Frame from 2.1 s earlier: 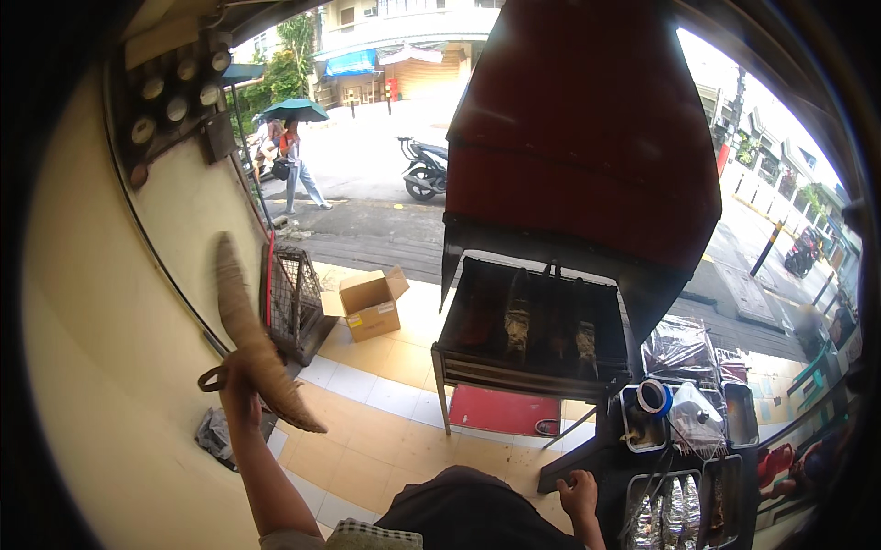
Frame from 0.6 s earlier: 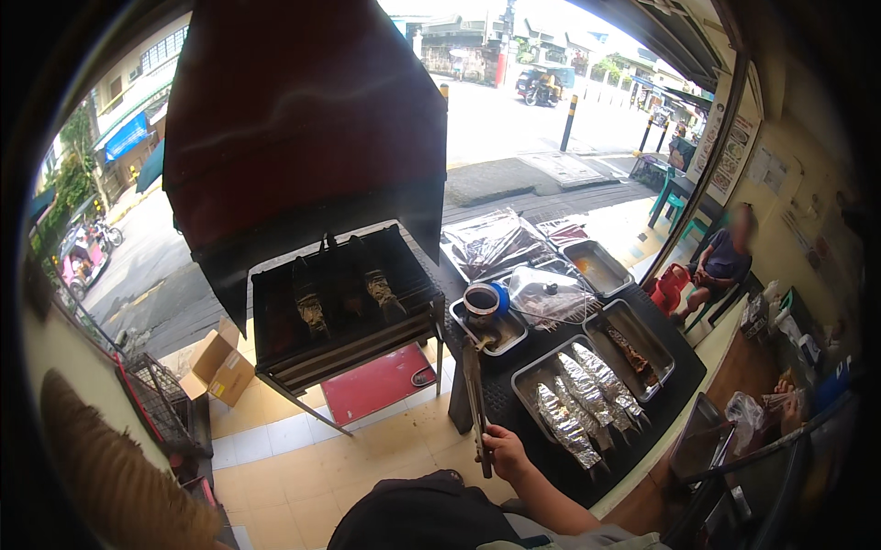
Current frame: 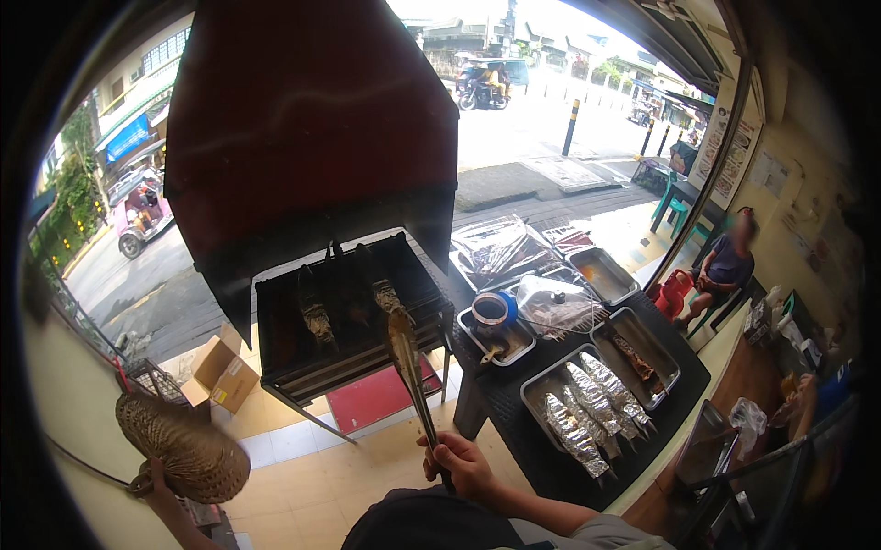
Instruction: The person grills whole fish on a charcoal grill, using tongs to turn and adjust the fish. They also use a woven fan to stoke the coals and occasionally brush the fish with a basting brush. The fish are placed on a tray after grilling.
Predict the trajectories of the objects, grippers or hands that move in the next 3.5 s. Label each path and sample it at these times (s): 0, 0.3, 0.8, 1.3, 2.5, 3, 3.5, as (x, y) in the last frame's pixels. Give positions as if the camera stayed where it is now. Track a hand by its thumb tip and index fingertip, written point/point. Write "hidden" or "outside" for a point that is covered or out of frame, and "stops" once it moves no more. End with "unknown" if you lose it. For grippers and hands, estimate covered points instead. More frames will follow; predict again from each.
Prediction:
woven hand fan: (184, 448) (107, 526) (109, 485) (130, 452) (121, 474) (112, 481) (122, 455)
metal tongs: (416, 392) (374, 400) (384, 405) (378, 427) (384, 431) (378, 433) (373, 440)
left hand: (142, 462)/(145, 453) (128, 471)/(130, 457) (121, 472)/(121, 456) (140, 480)/(148, 465) (114, 522)/(111, 497) (123, 537)/(119, 515) (120, 506)/(119, 488)
right hand: (437, 447)/(420, 442) (417, 455)/(401, 456) (429, 459)/(413, 457) (431, 476)/(413, 474) (430, 480)/(425, 479) (424, 481)/(422, 478) (416, 485)/(418, 485)

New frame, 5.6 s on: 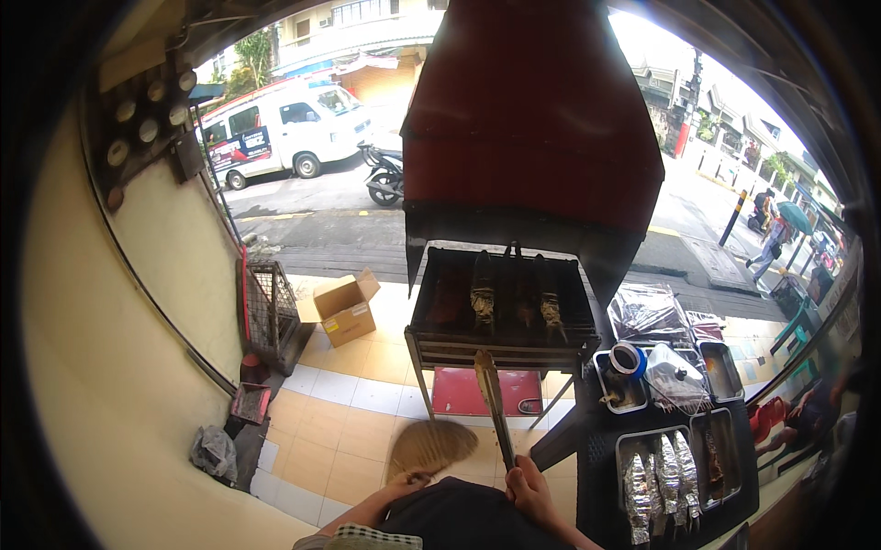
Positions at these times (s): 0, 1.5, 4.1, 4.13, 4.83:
woven hand fan: (429, 448) (214, 340) (262, 356) (243, 340) (130, 382)
metal tongs: (494, 410) (489, 415) (516, 410) stops
left hand: (414, 466)/(415, 464) (260, 331)/(267, 326) (223, 376)/(227, 369) (194, 383)/(203, 370) (181, 372)/(192, 360)
right hand: (513, 466)/(505, 470) (499, 470)/(500, 472) (531, 462)/(528, 466) (529, 463)/(527, 467) (527, 460)/(526, 457)

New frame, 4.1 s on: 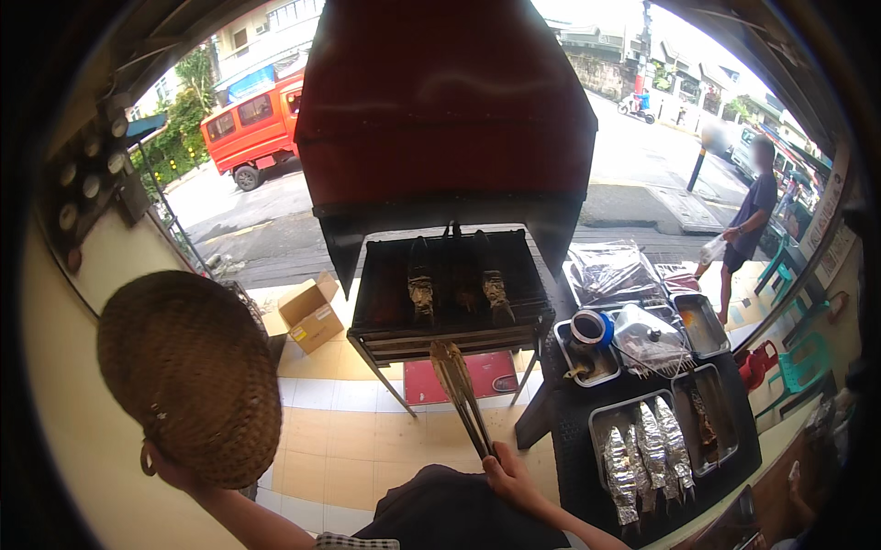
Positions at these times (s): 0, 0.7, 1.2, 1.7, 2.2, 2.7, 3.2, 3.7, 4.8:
woven hand fan: (190, 378) (111, 436) (104, 418) (98, 400) (163, 362) (177, 352) (177, 357) (170, 370) (183, 364)
metal tongs: (463, 400) (463, 404) (473, 405) (473, 405) (466, 402) (463, 398) (464, 396) (465, 401) (557, 437)
left hand: (158, 426)/(163, 413) (149, 417)/(157, 404) (163, 399)/(176, 394) (149, 401)/(161, 396) (152, 410)/(159, 396) (151, 402)/(158, 384) (146, 412)/(158, 388) (168, 415)/(175, 398) (162, 393)/(171, 379)
right hand: (485, 457)/(486, 461) (477, 458)/(481, 452) (483, 460)/(487, 456) (482, 459)/(487, 457) (484, 459)/(488, 461) (482, 456)/(488, 459) (487, 453)/(492, 454) (481, 456)/(488, 456) (552, 453)/(545, 460)

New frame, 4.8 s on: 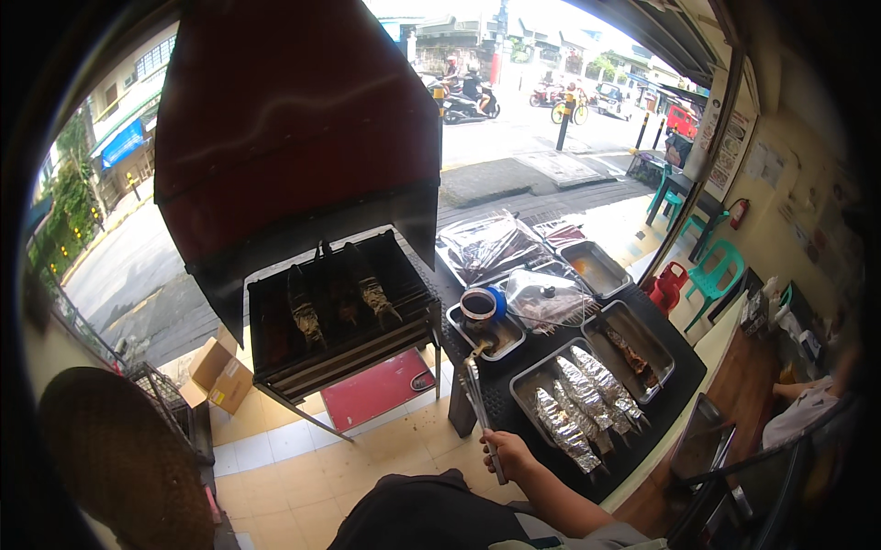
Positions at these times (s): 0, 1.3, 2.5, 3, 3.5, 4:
woven hand fan: (124, 461) (131, 446) (127, 425) (168, 440) (474, 358) (468, 343)
metal tongs: (483, 417) (529, 393) (529, 393) (529, 393) hidden hidden
left hand: (120, 496)/(121, 480) (128, 472)/(128, 459) (111, 487)/(113, 467) (171, 471)/(163, 466) outside outside
right hand: (487, 432)/(483, 441) (583, 531)/(546, 543) outside (391, 479)/(376, 428) (524, 356)/(534, 351) (511, 371)/(518, 357)

